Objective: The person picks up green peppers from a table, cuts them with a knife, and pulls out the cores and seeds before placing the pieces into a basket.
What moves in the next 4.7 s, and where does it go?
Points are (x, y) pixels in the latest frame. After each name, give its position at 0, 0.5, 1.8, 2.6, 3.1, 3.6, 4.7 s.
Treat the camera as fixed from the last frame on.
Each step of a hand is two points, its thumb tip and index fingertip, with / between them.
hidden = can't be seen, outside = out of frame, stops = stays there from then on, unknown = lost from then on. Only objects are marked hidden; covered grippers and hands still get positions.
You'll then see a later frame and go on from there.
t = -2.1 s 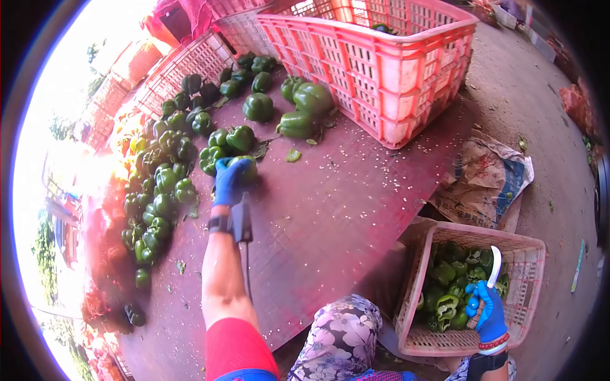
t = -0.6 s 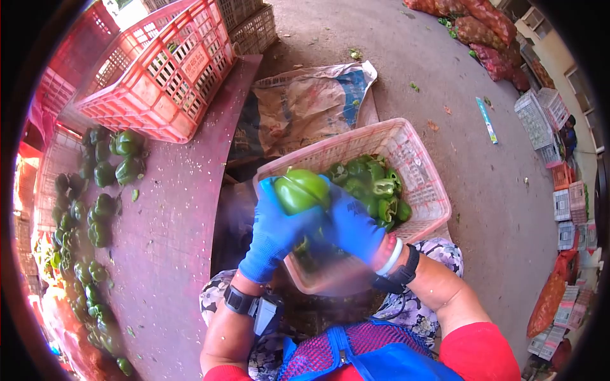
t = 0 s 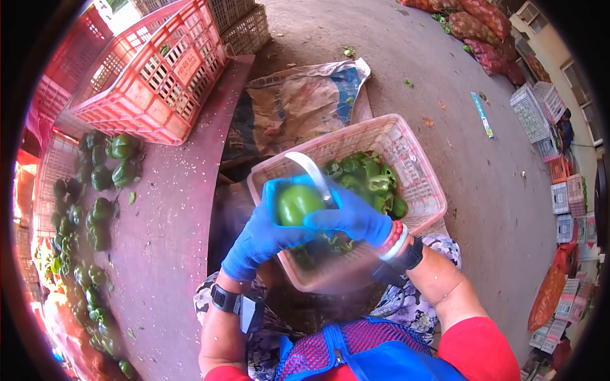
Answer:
curved knife with wooden handle: (322, 189) (362, 163) (341, 193) (346, 183) (326, 187) (303, 191) (344, 180)
green bell pepper: (299, 205) (315, 197) (314, 214) hidden hidden hidden hidden
green bell pepper: (98, 239) (98, 239) (98, 239) (98, 239) (98, 239) (99, 231) (324, 207)
left hand: (314, 234)/(295, 183) (253, 204)/(278, 167) (320, 225)/(315, 222) (183, 310)/(189, 312) (111, 266)/(99, 268) (105, 231)/(91, 233) (330, 214)/(334, 192)
right hand: (310, 218)/(295, 181) (379, 208)/(330, 176) (330, 215)/(318, 206) (338, 198)/(346, 189) (324, 202)/(328, 194) (304, 204)/(307, 197) (323, 192)/(319, 181)

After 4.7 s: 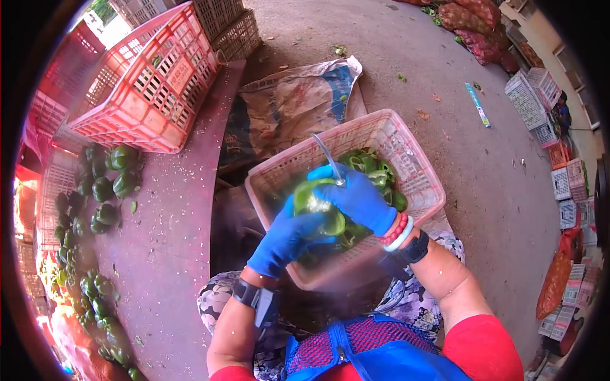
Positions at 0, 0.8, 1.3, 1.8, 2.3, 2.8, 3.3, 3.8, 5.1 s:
curved knife with wooden handle: (337, 177) (361, 168) (342, 170) (332, 178) (356, 164) (335, 178) (327, 188) (336, 183) (335, 166)
green bell pepper: (318, 205) (340, 186) (318, 180) (317, 183) (337, 173) (322, 190) (310, 188) (318, 191) (308, 175)
left hand: (324, 211)/(328, 189) (315, 198)/(315, 189) (309, 178)/(320, 175) (312, 184)/(306, 172) (318, 191)/(302, 168) (332, 205)/(320, 192) (305, 187)/(308, 192) (309, 177)/(325, 200) (311, 183)/(296, 175)
right hand: (317, 189)/(313, 179) (339, 172)/(342, 173) (322, 183)/(326, 173) (314, 194)/(323, 177) (335, 172)/(334, 174) (317, 188)/(320, 188) (316, 188)/(324, 178) (320, 197)/(315, 176) (324, 176)/(316, 172)

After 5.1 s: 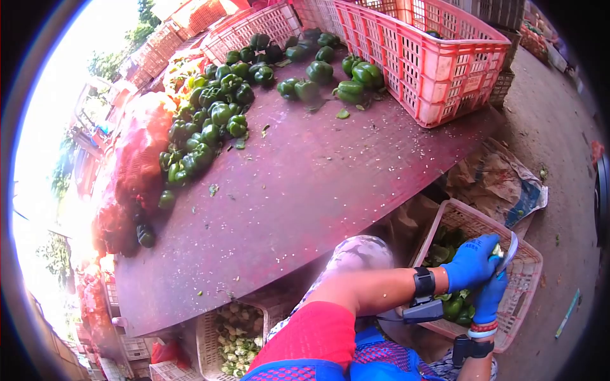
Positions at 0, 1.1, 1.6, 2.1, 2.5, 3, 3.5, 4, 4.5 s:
curved knife with wooden handle: (504, 262) (471, 258) (465, 254) (503, 253) (524, 287) (516, 294) (526, 262) (517, 270) (517, 273)
green bell pepper: (237, 126) (237, 122) (298, 117) (487, 248) (499, 288) (505, 281) (516, 262) (502, 270) (512, 263)
left hand: (497, 259)/(495, 245) (244, 124)/(225, 124) (302, 121)/(292, 108) (484, 252)/(484, 238) (491, 272)/(499, 263) (499, 283)/(500, 277) (507, 270)/(505, 260) (492, 275)/(496, 276) (511, 262)/(501, 267)
right hand: (495, 260)/(491, 251) (461, 268)/(466, 263) (452, 256)/(453, 254) (485, 269)/(497, 226) (513, 303)/(513, 272) (513, 290)/(519, 263) (514, 265)/(523, 246) (505, 267)/(505, 252) (517, 272)/(525, 266)

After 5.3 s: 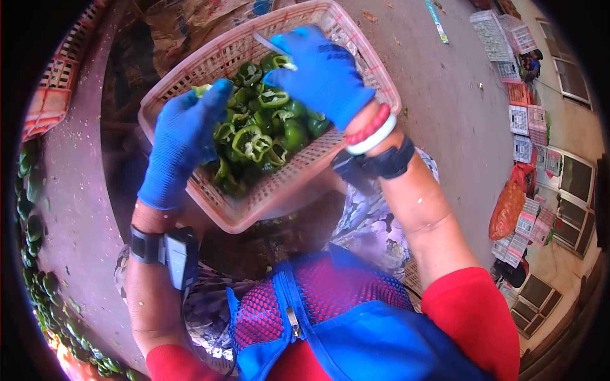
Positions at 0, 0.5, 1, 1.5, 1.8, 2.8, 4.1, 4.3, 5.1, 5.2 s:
curved knife with wooden handle: (284, 53) (255, 67) (269, 77) (273, 87) (291, 56) (246, 105) hidden hidden (121, 134) (82, 142)
green bell pepper: (284, 65) (239, 74) (223, 82) (253, 109) (273, 57) hidden hidden hidden hidden hidden
left hand: (228, 80)/(225, 107) (225, 77)/(244, 101) (234, 89)/(233, 91) (239, 119)/(235, 100) (249, 126)/(248, 115) (302, 216)/(313, 191) (294, 218)/(301, 228) (286, 214)/(292, 220) (83, 187)/(112, 154) (77, 209)/(97, 175)
right hand: (270, 69)/(277, 41) (238, 80)/(238, 69) (241, 79)/(236, 45) (252, 88)/(242, 111) (258, 70)/(266, 45) (248, 112)/(241, 107) (249, 142)/(242, 132) (263, 123)/(256, 116) (105, 156)/(105, 140) (83, 149)/(71, 135)

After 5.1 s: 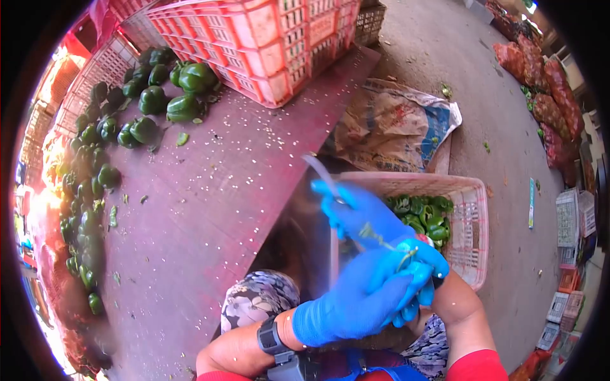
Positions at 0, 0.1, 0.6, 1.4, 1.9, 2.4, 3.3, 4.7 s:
curved knife with wooden handle: (335, 193) (290, 156) (276, 123) (276, 123) (276, 123) (276, 123) (276, 123) hidden
elongated green bell pepper: (185, 109) (185, 109) (185, 109) (185, 109) (185, 109) (185, 109) (185, 109) (117, 194)
large green bell pepper: (196, 78) (196, 78) (196, 78) (196, 78) (196, 78) (196, 78) hidden (107, 159)
left hand: (418, 268)/(437, 266) (403, 274)/(427, 270) (373, 217)/(387, 221) (385, 191)/(389, 198) (373, 193)/(379, 191) (181, 366)/(183, 363) (189, 336)/(170, 324) (118, 231)/(108, 237)
right hand: (327, 203)/(325, 186) (299, 169)/(295, 144) (370, 210)/(381, 189) (415, 252)/(419, 237) (359, 270)/(349, 250) (381, 285)/(381, 275) (380, 315)/(373, 299) (122, 130)/(132, 112)

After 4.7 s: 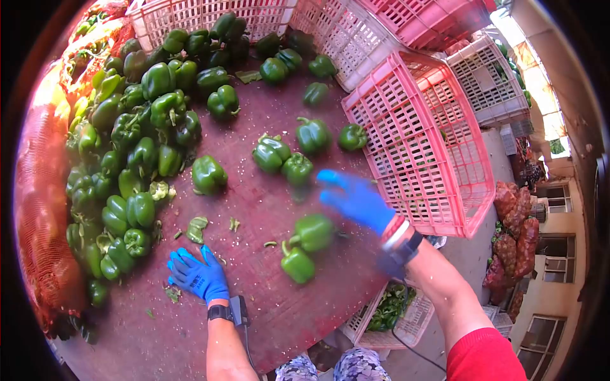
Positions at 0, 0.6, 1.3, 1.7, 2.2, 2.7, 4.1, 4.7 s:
elongated green bell pepper: (297, 264) (227, 330) stops
large green bell pepper: (313, 232) (288, 273) (288, 273) (288, 273) (288, 273) (288, 273) hidden hidden
round green bell pepper: (313, 136) (264, 197) (249, 242) (249, 242) (249, 242) (249, 242) hidden hidden
small green bell pepper: (297, 169) (293, 223) (310, 244) (310, 244) (310, 244) hidden hidden hidden
green bell pepper: (271, 153) (230, 204) (229, 224) (229, 224) (229, 224) (229, 224) hidden hidden
large green bell pepper: (159, 81) (159, 81) (156, 83) (206, 86) (252, 113) stops
large green bell pepper: (169, 109) (169, 109) (169, 111) (169, 125) (205, 136) (250, 151) stops
large green bell pepper: (129, 129) (129, 129) (129, 129) (129, 129) (129, 141) (178, 143) (263, 185) (263, 185)
light green bell pepper: (131, 183) (131, 183) (131, 183) (131, 183) (131, 183) (131, 183) (177, 241) (218, 318)
green bell pepper: (141, 210) (141, 210) (141, 210) (141, 210) (141, 210) (141, 210) (213, 257) (245, 293)
left hand: (202, 250)/(178, 248) (204, 249)/(177, 249) (206, 251)/(178, 250) (205, 250)/(177, 249) (204, 251)/(176, 250) (203, 250)/(178, 249) (199, 257)/(181, 254) (237, 336)/(215, 326)
right hand: (324, 197)/(326, 168) (257, 197)/(264, 175) (144, 104)/(143, 67) (177, 125)/(178, 114) (114, 161)/(108, 146) (126, 185)/(132, 166) (166, 224)/(147, 224) (236, 273)/(224, 255)

